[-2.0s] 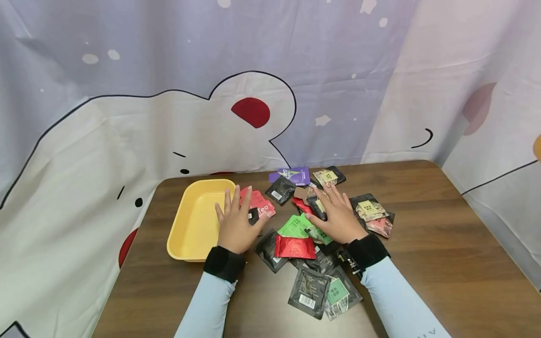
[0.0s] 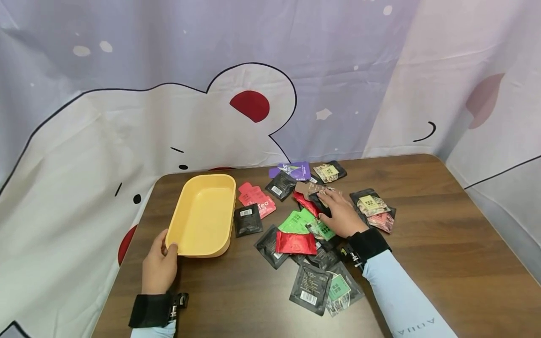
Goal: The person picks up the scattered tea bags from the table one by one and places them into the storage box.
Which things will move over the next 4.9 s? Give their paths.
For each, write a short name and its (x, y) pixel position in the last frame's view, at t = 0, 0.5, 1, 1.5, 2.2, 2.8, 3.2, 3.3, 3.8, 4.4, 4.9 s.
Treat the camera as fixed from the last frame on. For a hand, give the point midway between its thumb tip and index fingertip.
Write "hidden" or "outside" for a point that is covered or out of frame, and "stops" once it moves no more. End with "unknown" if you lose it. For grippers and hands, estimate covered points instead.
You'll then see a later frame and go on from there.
black tea bag with yellow label: (319, 203) (323, 199) (320, 196) (304, 191) (235, 206) (199, 237) (195, 247) (195, 248) (200, 254) stops
right hand: (321, 205) (327, 199) (328, 192) (307, 188) (238, 206) (202, 235) (198, 246) (198, 247) (193, 247) (217, 242) unknown

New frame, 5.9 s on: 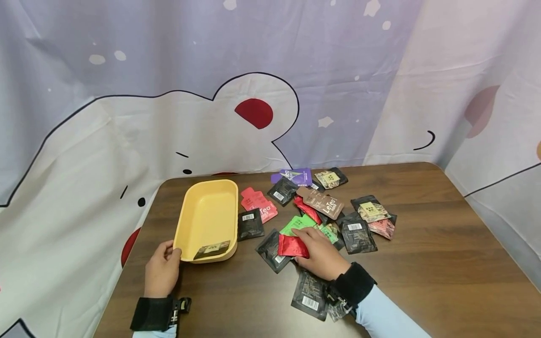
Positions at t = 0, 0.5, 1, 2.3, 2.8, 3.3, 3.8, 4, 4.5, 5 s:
shiny red tea packet: (293, 246) (293, 244) (277, 243) (197, 245) (196, 242) (204, 242) (211, 229) stops
right hand: (295, 246) (295, 245) (279, 243) (199, 247) (198, 245) (197, 243) (200, 250) (209, 252) (243, 261) (273, 284)

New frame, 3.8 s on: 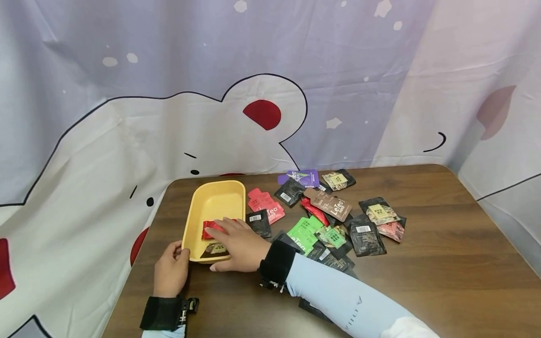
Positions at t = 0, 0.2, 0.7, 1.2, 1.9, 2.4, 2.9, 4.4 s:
black tea bag with barcode: (311, 308) (311, 308) (311, 308) (311, 308) (323, 305) (324, 310) (323, 309) (253, 261)
right hand: (208, 250) (217, 253) (251, 262) (281, 285) (312, 303) (311, 311) (310, 313) (244, 254)

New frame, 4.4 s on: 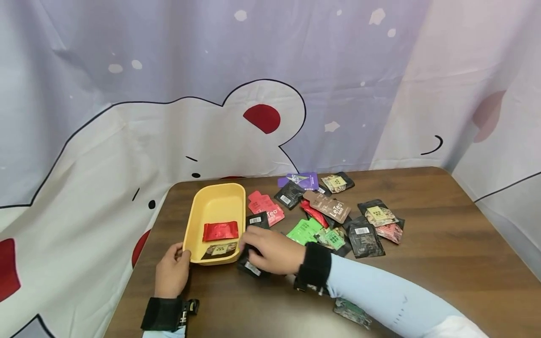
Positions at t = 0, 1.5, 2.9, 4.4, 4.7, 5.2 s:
black tea bag with barcode: (253, 260) (228, 229) stops
grey tea bag with teal label: (353, 313) (353, 313) (353, 313) (359, 302) (349, 298) (314, 275)
right hand: (245, 254) (208, 233) (324, 274) (350, 296) (340, 290) (307, 267)

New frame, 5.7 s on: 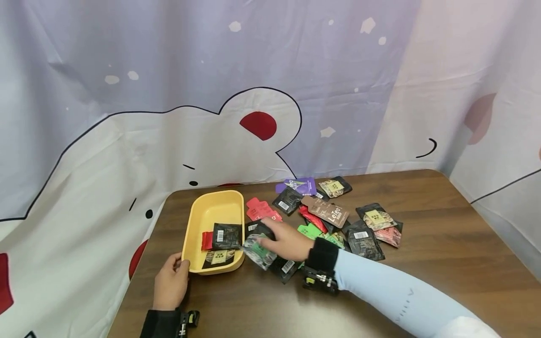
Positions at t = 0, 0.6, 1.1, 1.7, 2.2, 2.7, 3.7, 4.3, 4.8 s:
grey tea bag with teal label: (261, 245) (214, 234) (213, 234) (218, 242) stops
black tea bag with green label: (335, 240) (335, 240) (335, 240) (335, 240) (335, 240) (332, 242) (329, 245) (323, 242) (312, 237)
right hand: (257, 239) (212, 226) (211, 226) (208, 236) (245, 233) (299, 241) (333, 251) (333, 251) (320, 238)

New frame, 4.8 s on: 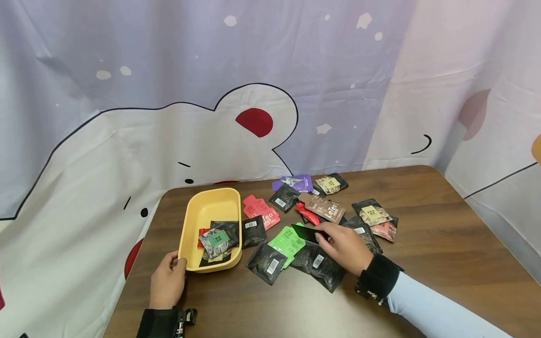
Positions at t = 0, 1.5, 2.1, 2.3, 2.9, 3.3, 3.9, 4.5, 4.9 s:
black tea bag with green label: (309, 234) (208, 245) (218, 255) stops
right hand: (317, 235) (215, 244) (219, 239) (227, 236) (286, 237) (333, 241) (356, 248) (358, 246) (359, 242)

